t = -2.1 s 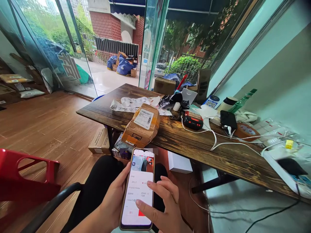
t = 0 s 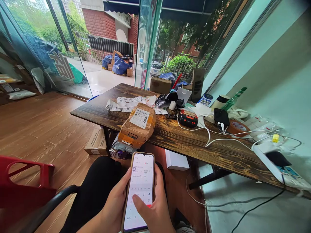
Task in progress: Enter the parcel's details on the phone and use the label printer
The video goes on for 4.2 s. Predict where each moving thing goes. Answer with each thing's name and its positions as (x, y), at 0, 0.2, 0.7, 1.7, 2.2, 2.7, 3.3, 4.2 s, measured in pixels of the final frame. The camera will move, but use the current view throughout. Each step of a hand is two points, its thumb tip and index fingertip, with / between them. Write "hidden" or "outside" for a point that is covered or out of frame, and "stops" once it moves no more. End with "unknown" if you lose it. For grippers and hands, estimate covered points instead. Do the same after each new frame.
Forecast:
smartphone with lit screen: (139, 192) (138, 192) (139, 192) (146, 172) hidden hidden (141, 175) (140, 180)
left hand: (136, 170)/(149, 174) (135, 169)/(150, 176) (135, 168)/(148, 173) (138, 159)/(151, 163) unknown
right hand: (138, 195)/(152, 163) (148, 199)/(152, 164) (149, 188)/(153, 164) (174, 110)/(173, 115) (176, 113)/(174, 119) (175, 114)/(173, 119) (171, 126)/(167, 126) (172, 150)/(168, 143)

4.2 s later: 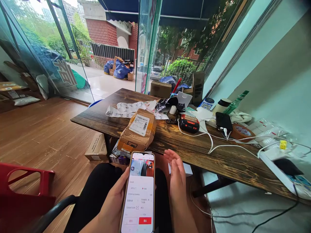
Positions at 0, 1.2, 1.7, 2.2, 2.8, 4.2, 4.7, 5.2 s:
smartphone with lit screen: (139, 193) hidden hidden hidden (153, 171) hidden hidden (152, 167)
right hand: (173, 159)/(168, 151) (172, 159)/(174, 152) stops

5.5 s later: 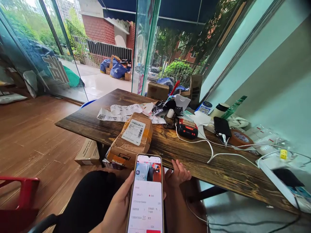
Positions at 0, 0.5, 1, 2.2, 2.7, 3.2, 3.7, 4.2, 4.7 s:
smartphone with lit screen: (147, 196) (147, 196) (147, 189) (146, 194) (146, 192) (146, 191) (145, 193) stops

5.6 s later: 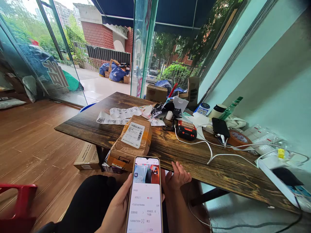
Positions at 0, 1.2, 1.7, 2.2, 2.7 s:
smartphone with lit screen: (145, 197) (145, 197) (145, 197) (144, 198) (144, 204)
left hand: (138, 174)/(153, 173) (137, 175)/(151, 176) (137, 175)/(153, 176) (137, 175)/(154, 176) (137, 179)/(152, 180)

